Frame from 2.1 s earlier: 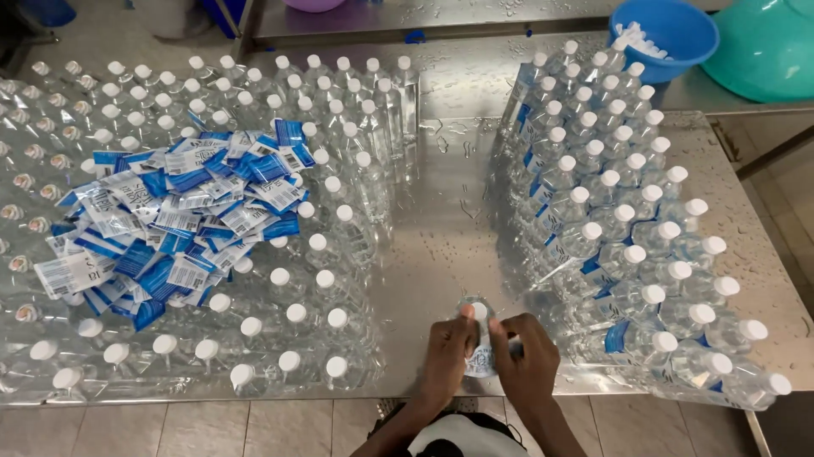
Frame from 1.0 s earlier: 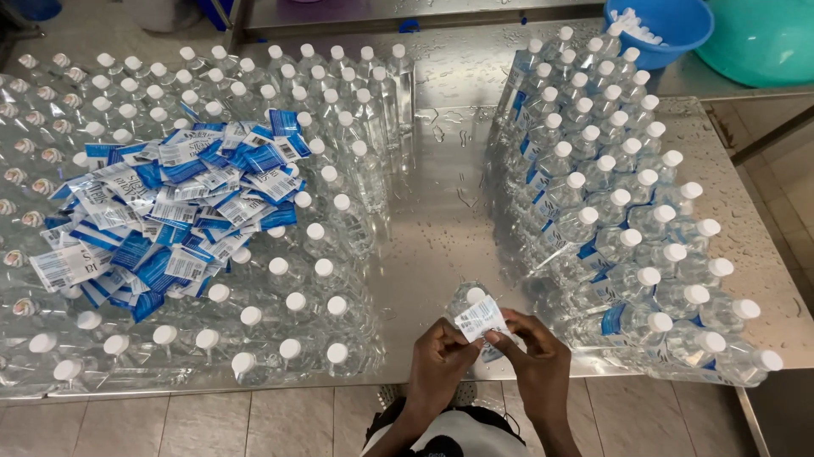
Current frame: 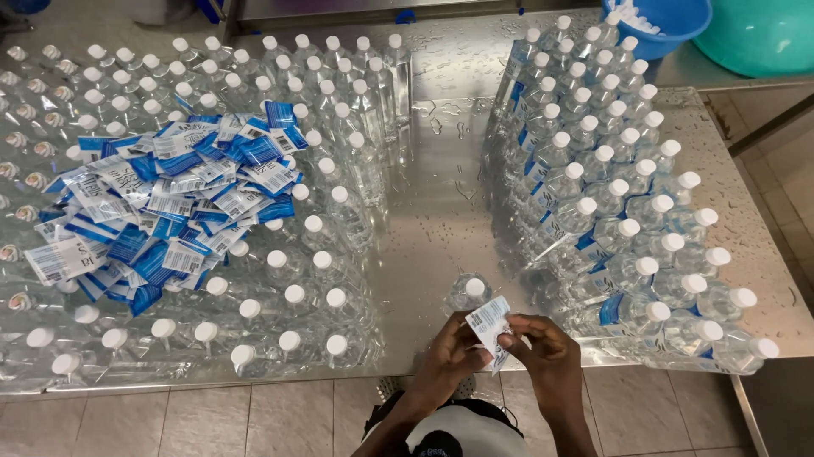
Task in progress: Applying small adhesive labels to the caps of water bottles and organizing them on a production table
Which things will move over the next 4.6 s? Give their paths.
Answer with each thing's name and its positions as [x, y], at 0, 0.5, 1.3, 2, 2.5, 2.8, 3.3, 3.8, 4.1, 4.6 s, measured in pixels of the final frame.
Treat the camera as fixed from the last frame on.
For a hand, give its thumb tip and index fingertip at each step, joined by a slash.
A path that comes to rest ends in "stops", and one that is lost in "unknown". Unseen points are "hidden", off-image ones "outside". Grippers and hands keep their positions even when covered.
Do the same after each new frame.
blue and white sleeve label: [491, 326] [490, 327] [472, 328] [462, 334] [476, 287] [475, 280] [471, 288] [472, 297] stops
left hand: [488, 353]/[487, 316] [487, 352]/[494, 328] [453, 319]/[461, 298] [451, 322]/[455, 289] [468, 272]/[468, 268] [467, 268]/[469, 256] [456, 293]/[463, 262] [457, 286]/[462, 260] [456, 290]/[457, 269] [457, 291]/[457, 266]
right hand: [501, 338]/[507, 322] [511, 338]/[516, 330] [491, 349]/[493, 342] [487, 339]/[489, 321] [500, 288]/[495, 277] [506, 286]/[506, 274] [481, 301]/[491, 306] [489, 292]/[488, 275] [491, 297]/[489, 275] [489, 284]/[482, 267]

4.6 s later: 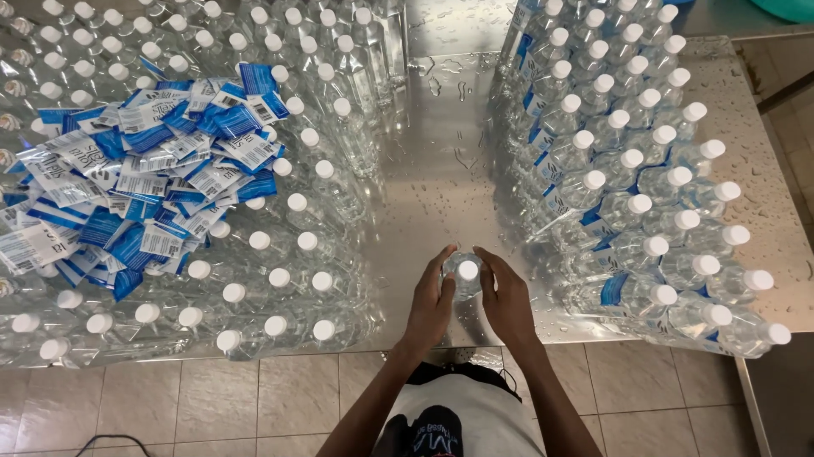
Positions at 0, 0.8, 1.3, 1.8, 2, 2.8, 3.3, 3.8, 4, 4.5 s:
left hand: [450, 274]/[452, 246] [446, 289]/[441, 252] [447, 290]/[445, 254] [444, 275]/[448, 248] [450, 280]/[448, 249] [458, 289]/[450, 248] [459, 290]/[450, 250] [449, 285]/[448, 251] [448, 282]/[448, 251] [446, 278]/[444, 248]

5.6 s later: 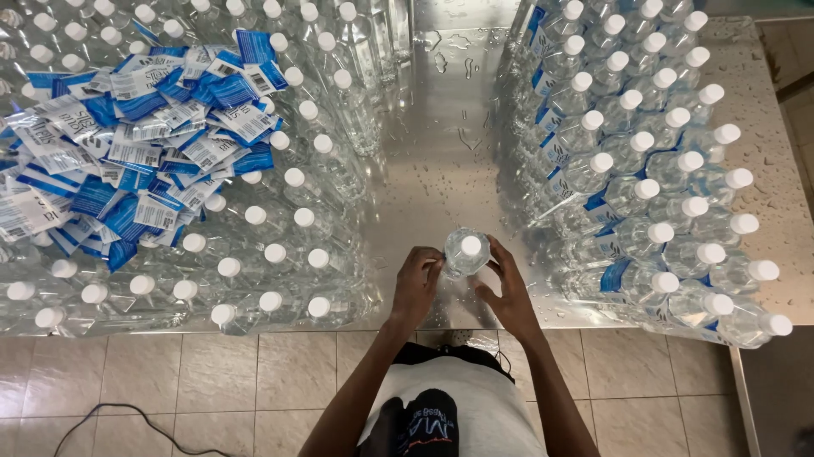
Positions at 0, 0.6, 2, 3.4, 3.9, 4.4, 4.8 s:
clear water bottle with white cap: [466, 254] [463, 254] [582, 217] stops
clear water bottle with white cap: [333, 307] [333, 307] [333, 307] [448, 277] [463, 263] [459, 264] [458, 257]
blue and white sleeve label: hidden hidden hidden hidden [82, 164] [90, 114] [99, 175]
left hand: [439, 259]/[441, 256] [436, 255]/[435, 252] [397, 336]/[409, 325] [147, 143]/[153, 117] [102, 169]/[99, 172] [57, 107]/[36, 123] [51, 188]/[80, 185]
right hand: [469, 283]/[490, 238] [439, 274]/[473, 246] [519, 241]/[539, 229] [431, 295]/[451, 266] [443, 282]/[461, 262] [439, 284]/[472, 253] [470, 293]/[506, 240]

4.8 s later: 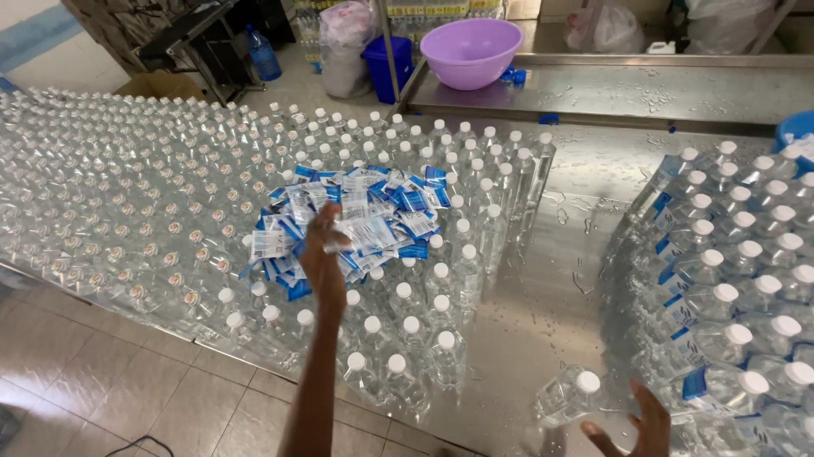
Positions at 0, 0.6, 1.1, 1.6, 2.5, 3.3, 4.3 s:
blue and white sleeve label: [361, 234] [549, 385] [545, 440] [579, 428] [596, 399] [577, 424] [611, 448]
left hand: [335, 234]/[349, 237] [513, 394]/[532, 367] [549, 392]/[531, 422] [572, 366]/[553, 399] [591, 411]/[591, 408] [567, 408]/[588, 404] [594, 377]/[577, 416]
right hand: [589, 425]/[634, 382] [571, 358]/[578, 371] [535, 421]/[545, 435] [572, 425]/[590, 400] [609, 415]/[618, 394] [565, 427]/[583, 455] [588, 443]/[615, 410]

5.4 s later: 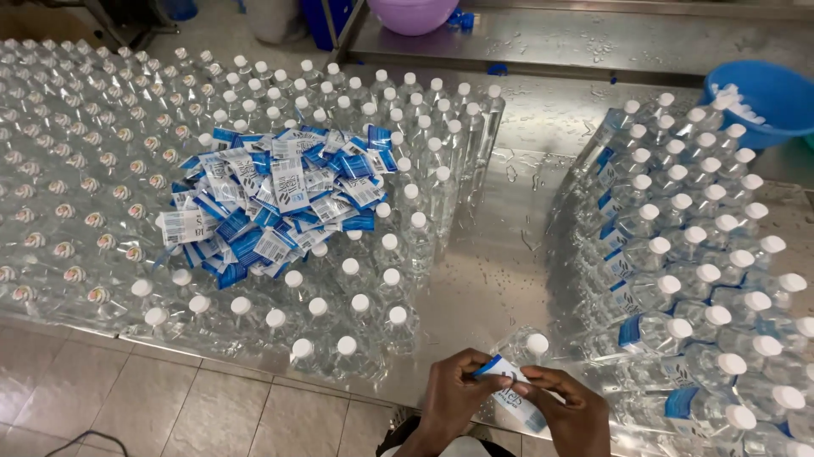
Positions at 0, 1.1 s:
blue and white sleeve label: [511, 387] [545, 392]
left hand: [512, 376]/[501, 366] [557, 393]/[552, 384]
right hand: [519, 385]/[524, 370] [567, 392]/[567, 391]

